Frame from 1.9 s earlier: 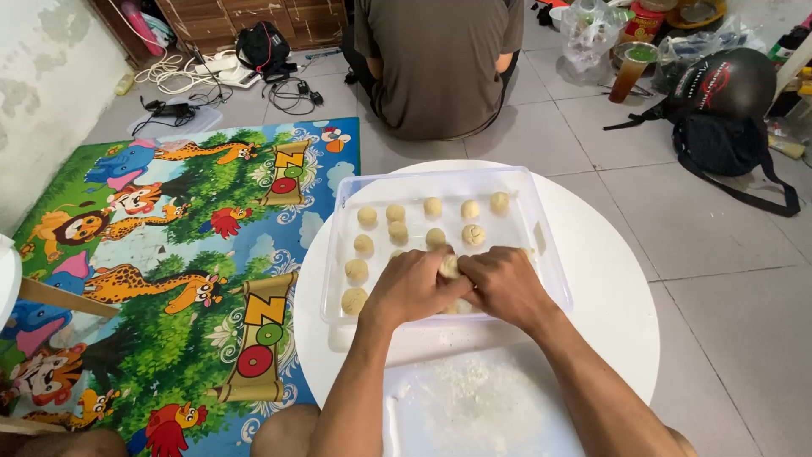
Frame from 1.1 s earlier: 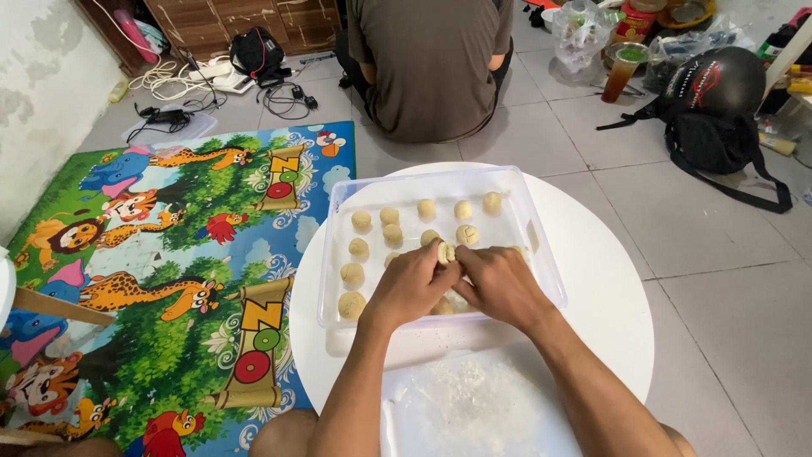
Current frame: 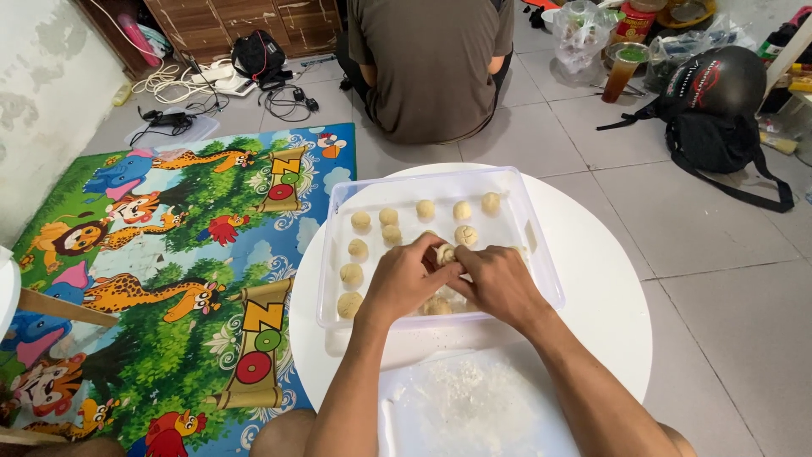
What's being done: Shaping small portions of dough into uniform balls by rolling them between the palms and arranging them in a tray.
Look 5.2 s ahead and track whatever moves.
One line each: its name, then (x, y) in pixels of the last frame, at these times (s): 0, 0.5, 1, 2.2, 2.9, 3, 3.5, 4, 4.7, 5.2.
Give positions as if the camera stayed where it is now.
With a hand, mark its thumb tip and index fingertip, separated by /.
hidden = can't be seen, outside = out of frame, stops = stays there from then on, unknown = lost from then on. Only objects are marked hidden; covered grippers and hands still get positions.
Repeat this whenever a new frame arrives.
pale yellow dough ball: (445, 254) (442, 254) (440, 257) (441, 262) (444, 267) (441, 271) (444, 269) (452, 271) (444, 264) (450, 250)
left hand: (465, 272)/(444, 257) (455, 270)/(441, 277) (447, 265)/(442, 277) (454, 269)/(426, 293) (460, 269)/(426, 296) (458, 275)/(427, 299) (447, 260)/(428, 285) (457, 266)/(440, 283) (458, 266)/(436, 286) (462, 270)/(450, 244)
right hand: (447, 270)/(465, 274) (442, 270)/(466, 269) (441, 281)/(461, 267) (436, 293)/(461, 271) (444, 282)/(462, 264) (442, 284)/(464, 278) (433, 290)/(464, 281) (441, 279)/(462, 279) (441, 280)/(468, 284) (454, 282)/(470, 277)

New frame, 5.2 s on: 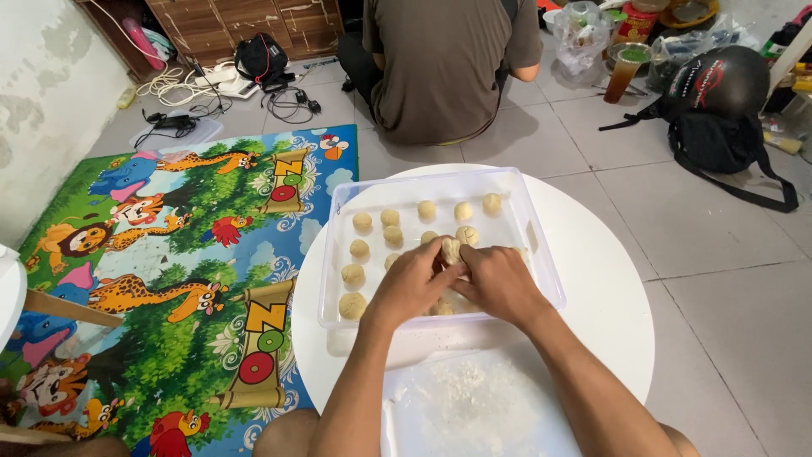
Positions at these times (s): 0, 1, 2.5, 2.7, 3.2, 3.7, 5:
pale yellow dough ball: (450, 250) (443, 269) (447, 264) (447, 268) (447, 266) (451, 270) hidden
left hand: (463, 270)/(451, 244) (459, 274)/(432, 286) (468, 271)/(431, 290) (466, 271)/(429, 296) (465, 270)/(434, 295) (466, 274)/(433, 302) (425, 230)/(432, 254)
right hand: (455, 282)/(471, 277) (448, 278)/(467, 282) (455, 265)/(474, 283) (453, 274)/(465, 273) (453, 275)/(468, 282) (447, 287)/(473, 282) (476, 203)/(479, 262)

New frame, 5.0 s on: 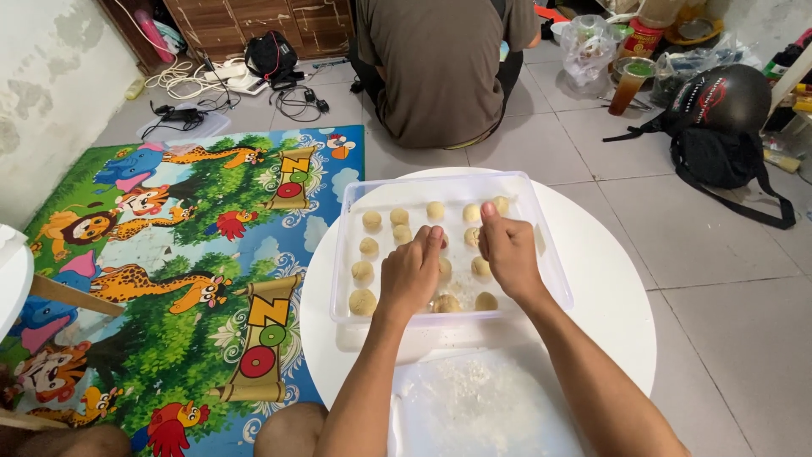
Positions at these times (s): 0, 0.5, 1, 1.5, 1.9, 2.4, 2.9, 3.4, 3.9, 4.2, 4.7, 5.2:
pale yellow dough ball: hidden hidden (473, 243) hidden hidden hidden (460, 240) (453, 235) (463, 237) (453, 238) (440, 260) hidden
left hand: (436, 227)/(441, 251) (434, 226)/(440, 244) (444, 234)/(448, 239) (448, 235)/(455, 240) (448, 236)/(456, 236) (469, 254)/(455, 222) (460, 254)/(462, 227) (452, 244)/(445, 232) (463, 261)/(453, 226) (458, 253)/(453, 229) (457, 252)/(465, 243) (449, 247)/(456, 235)
right hand: (488, 202)/(488, 260) (500, 206)/(494, 262) (474, 218)/(459, 225) (461, 218)/(464, 260) (492, 209)/(488, 268) (459, 227)/(450, 220) (479, 217)/(466, 210) (443, 240)/(463, 250) (459, 239)/(455, 250) (463, 235)/(451, 248) (449, 236)/(454, 269) (476, 215)/(477, 260)

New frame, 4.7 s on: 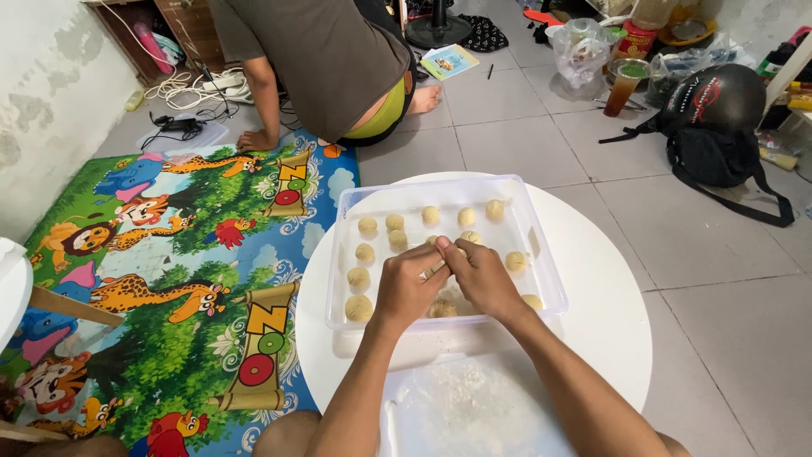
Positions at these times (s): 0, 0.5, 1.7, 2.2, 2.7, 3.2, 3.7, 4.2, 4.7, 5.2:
pale yellow dough ball: (434, 268) hidden hidden hidden hidden (404, 249) (410, 245) (417, 240) stops
left hand: (450, 259)/(458, 251) (441, 255)/(448, 242) (440, 246)/(439, 231) (441, 247)/(442, 232) (458, 271)/(457, 232) (420, 237)/(424, 247) (399, 236)/(415, 279) (432, 245)/(427, 221) (419, 236)/(428, 257) (444, 254)/(427, 227)
right hand: (443, 243)/(448, 276) (469, 222)/(471, 267) (498, 215)/(477, 274) (496, 212)/(494, 269) (479, 220)/(452, 208) (496, 216)/(466, 216) (456, 237)/(442, 240) (456, 238)/(441, 243) (454, 240)/(441, 246) (447, 243)/(435, 252)

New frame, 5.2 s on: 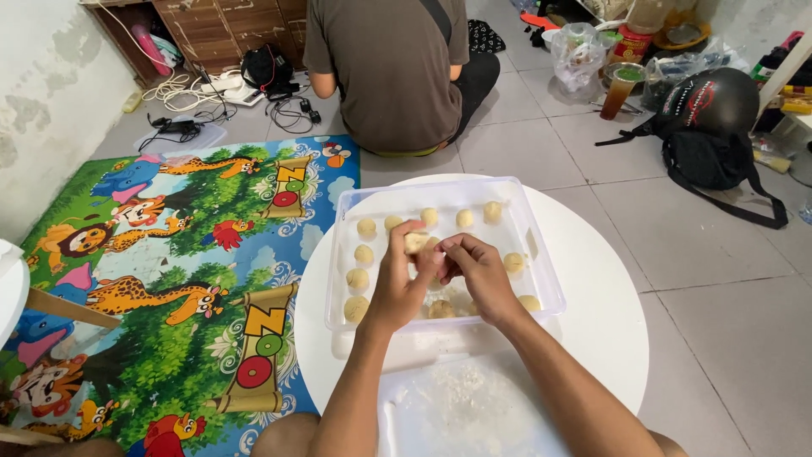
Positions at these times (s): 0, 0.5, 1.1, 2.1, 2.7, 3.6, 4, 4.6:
pale yellow dough ball: (415, 241) (421, 258) (416, 237) hidden hidden hidden hidden hidden
left hand: (443, 254)/(426, 228) (420, 238)/(430, 249) (420, 240)/(417, 214) (459, 282)/(441, 210) (468, 286)/(443, 214) (442, 258)/(441, 215) (433, 254)/(439, 213) (433, 252)/(440, 213)
right hand: (446, 244)/(434, 253) (448, 242)/(439, 257) (451, 241)/(441, 247) (470, 224)/(464, 263) (488, 220)/(475, 277) (448, 235)/(444, 248) (474, 228)/(474, 284) (493, 224)/(479, 279)

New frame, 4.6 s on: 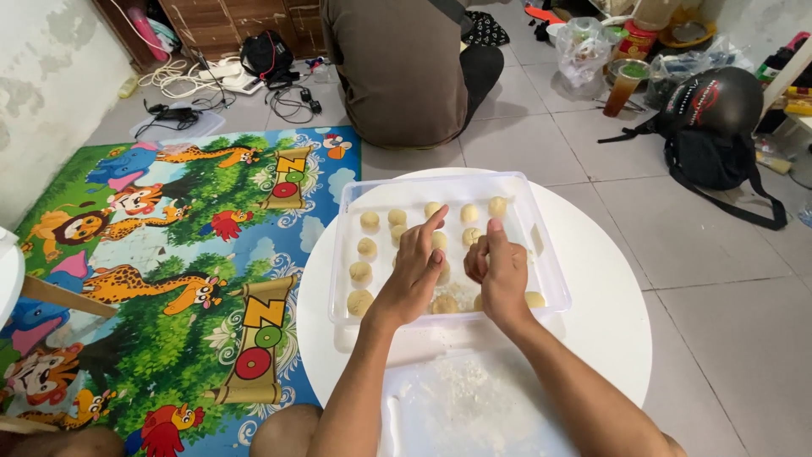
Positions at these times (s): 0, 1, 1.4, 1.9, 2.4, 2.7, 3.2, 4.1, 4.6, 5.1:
pale yellow dough ball: hidden hidden hidden hidden (490, 254) (492, 255) (476, 251) (448, 245) (432, 238) hidden
left hand: (441, 246)/(447, 207) (441, 246)/(448, 208) (440, 247)/(447, 209) (437, 245)/(448, 210) (431, 241)/(449, 207) (431, 241)/(448, 208) (431, 242)/(444, 208) (457, 260)/(457, 230) (444, 249)/(440, 234) (447, 253)/(450, 233)
right hand: (500, 219)/(485, 273) (473, 232)/(456, 240) (477, 225)/(459, 253) (487, 224)/(472, 280) (473, 231)/(457, 242) (476, 230)/(457, 217) (496, 233)/(476, 284) (480, 230)/(455, 209) (448, 232)/(436, 231) (435, 242)/(428, 239)

